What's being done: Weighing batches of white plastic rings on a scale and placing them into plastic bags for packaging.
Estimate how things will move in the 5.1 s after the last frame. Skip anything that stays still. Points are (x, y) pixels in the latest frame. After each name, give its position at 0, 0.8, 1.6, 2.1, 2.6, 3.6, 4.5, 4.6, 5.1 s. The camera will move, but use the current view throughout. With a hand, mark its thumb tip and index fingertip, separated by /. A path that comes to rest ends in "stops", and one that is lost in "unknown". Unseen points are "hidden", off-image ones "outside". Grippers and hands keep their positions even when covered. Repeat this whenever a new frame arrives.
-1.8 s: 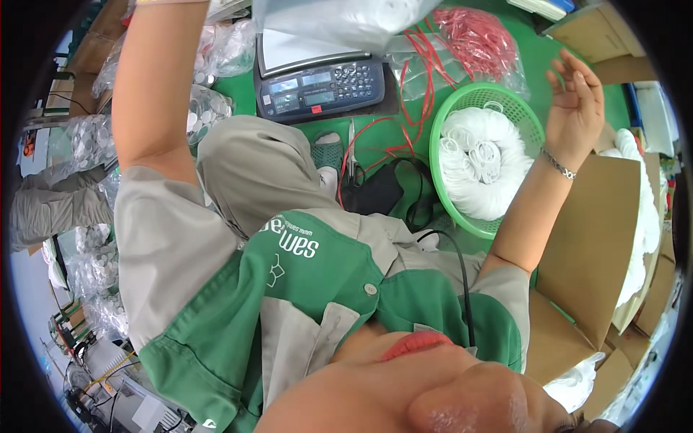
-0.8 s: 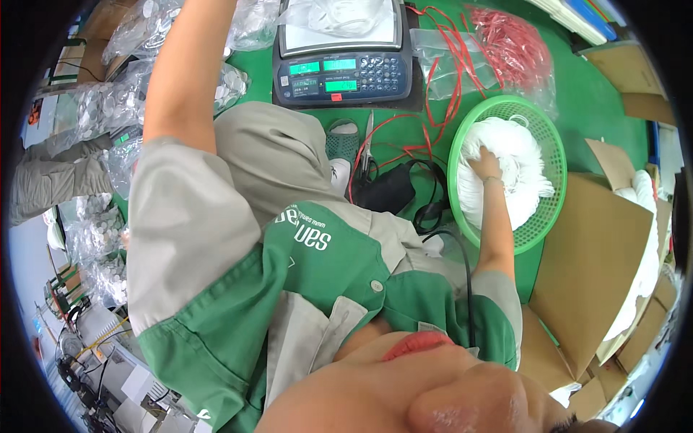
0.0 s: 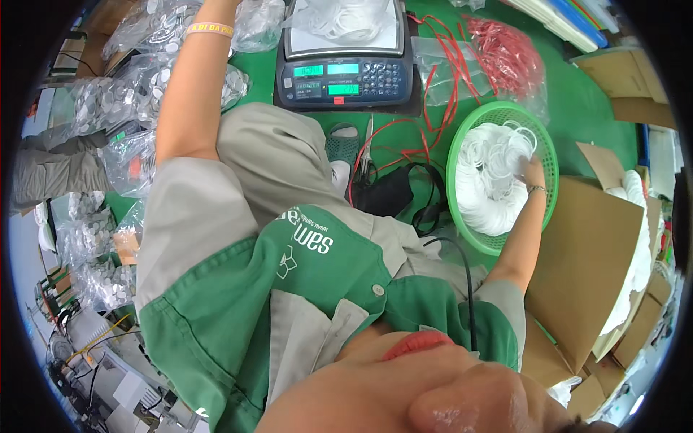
clear plastic bag of white rings: (342, 19) (347, 1) (345, 1) (340, 20) (346, 36) (340, 28) (331, 1) (320, 6) (327, 28)
handful of white plastic rings: (511, 149) outside hidden hidden hidden hidden hidden hidden hidden
few loose white plastic rings: hidden (440, 72) (440, 72) (437, 55) hidden hidden hidden hidden hidden
left hand: outside outside outside outside outside (175, 14)/(192, 0) (396, 180)/(409, 179) (388, 179)/(401, 176) (356, 205)/(367, 190)
right hand: (520, 153)/(520, 151) outside (422, 69)/(436, 61) (435, 71)/(441, 66) (483, 156)/(491, 147) (506, 152)/(510, 149) outside outside (469, 155)/(486, 148)

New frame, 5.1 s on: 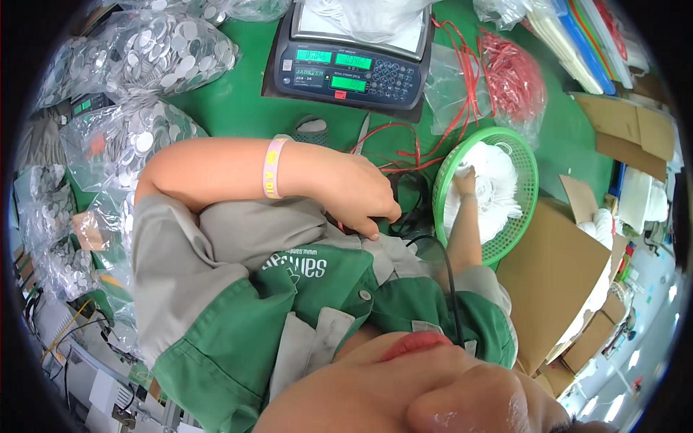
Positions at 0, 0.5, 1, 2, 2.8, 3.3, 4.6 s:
clear plastic bag of white rings: (366, 17) (366, 17) (366, 17) outside (360, 25) (360, 25) outside
white plastic ring: hidden hidden hidden hidden (497, 85) (475, 178) hidden
left hand: (369, 234)/(377, 215) (385, 230)/(395, 210) (379, 228)/(396, 207) (372, 225)/(389, 203) (359, 229)/(368, 206) (365, 231)/(378, 205) (380, 171)/(418, 132)
right hand: (452, 166)/(469, 160) (457, 158)/(469, 155) (490, 167)/(490, 170) outside (515, 94)/(500, 87) (479, 173)/(475, 173) outside

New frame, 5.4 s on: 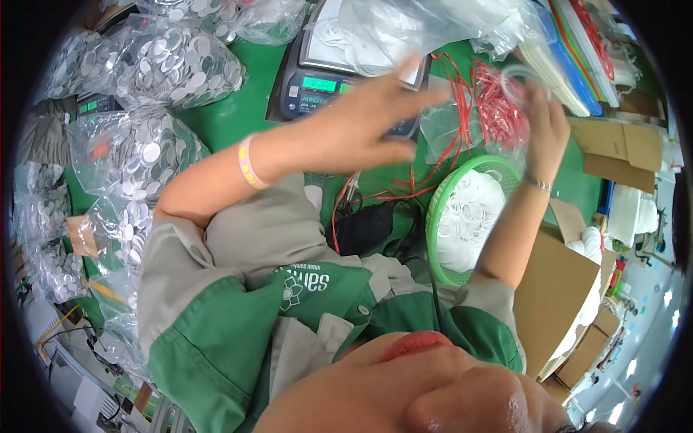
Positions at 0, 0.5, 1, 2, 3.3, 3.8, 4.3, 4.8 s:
clear plastic bag of white rings: (384, 32) (379, 53) (336, 59) (242, 87) (225, 92) (181, 95) (356, 184) (356, 184)
clear plastic bag: hidden hidden hidden (484, 114) (498, 176) (492, 163) (503, 189) (474, 187)
left hand: (398, 142)/(422, 95) outside unknown
right hand: (529, 91)/(522, 84) (550, 418)/(545, 400) outside (520, 128)/(521, 122) (571, 186)/(568, 171) (567, 177)/(563, 161) (586, 208)/(580, 178) (571, 187)/(572, 168)

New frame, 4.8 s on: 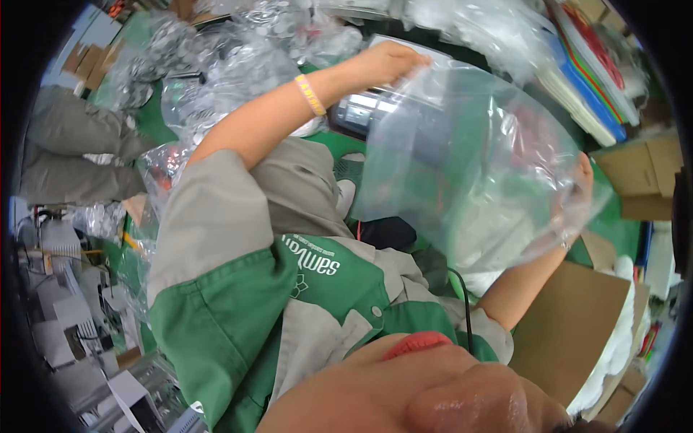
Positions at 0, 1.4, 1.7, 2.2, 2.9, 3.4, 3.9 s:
clear plastic bag: (476, 162) (429, 181) (425, 179) (446, 187) (450, 183) (481, 201) (474, 176)
large bunch of white plastic rings: hidden hidden (495, 222) (501, 229) (550, 196) (426, 208) (459, 185)
left hand: (422, 65)/(424, 73) (427, 104)/(426, 112) (409, 109)/(425, 124) (429, 121)/(454, 128) (486, 160)/(493, 126) (473, 188)/(504, 173) (453, 142)/(475, 126)
right hand: (575, 165)/(575, 150) (464, 242)/(464, 226) (472, 240)/(477, 225) (505, 230)/(522, 225) (549, 205)/(570, 201) (438, 210)/(437, 190) (491, 253)/(497, 249)

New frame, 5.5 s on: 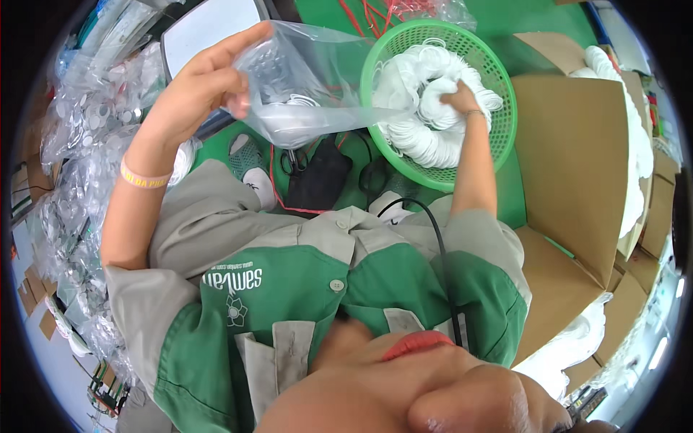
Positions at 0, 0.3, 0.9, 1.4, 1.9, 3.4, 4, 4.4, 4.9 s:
clear plastic bag: (309, 87) (290, 107) (281, 97) (246, 66) (180, 23) (187, 53) (172, 62) (146, 62) (177, 39)
large bunch of white plastic rings: (290, 119) (276, 132) (284, 119) (252, 92) (193, 29) (180, 54) stops
small bunch of white plastic rings: (442, 103) (491, 68) (322, 54) (290, 13) hidden outside outside (266, 45) (362, 29)
left hand: (243, 80)/(269, 34) (264, 79)/(278, 34) (242, 65)/(256, 6) outside unknown
right hand: (440, 100)/(450, 84) (487, 67)/(495, 53) (323, 76)/(327, 65) (309, 9)/(311, 5) outside outside outside (276, 35)/(269, 25) (371, 27)/(364, 15)

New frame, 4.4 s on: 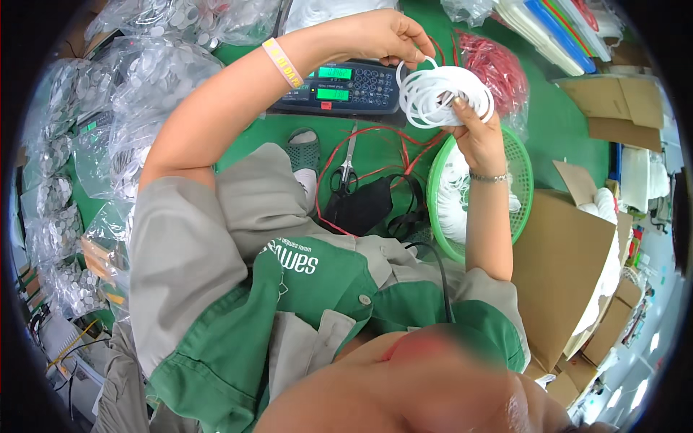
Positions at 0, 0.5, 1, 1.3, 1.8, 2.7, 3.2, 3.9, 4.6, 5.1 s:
clear plastic bag: (336, 11) (348, 12) (313, 5) (184, 67) (160, 141) stops
empty clear plastic bag: hidden hidden hidden hidden hidden hidden (474, 5) (599, 73) (570, 172) (426, 213)
large bunch of white plastic rings: (344, 28) (344, 28) (346, 25) (256, 116) hidden hidden hidden hidden hidden hidden
small bunch of white plastic rings: (446, 97) (494, 129) (488, 176) hidden hidden hidden hidden hidden hidden hidden
left hand: (422, 56)/(430, 55) outside unknown
right hand: (460, 98)/(453, 82) (504, 134)/(499, 119) (497, 187)/(502, 179) (495, 189)/(500, 179) (496, 187)/(500, 178) (494, 74)/(495, 73) outside (663, 149)/(656, 113) (652, 233)/(658, 201) (440, 193)/(434, 190)

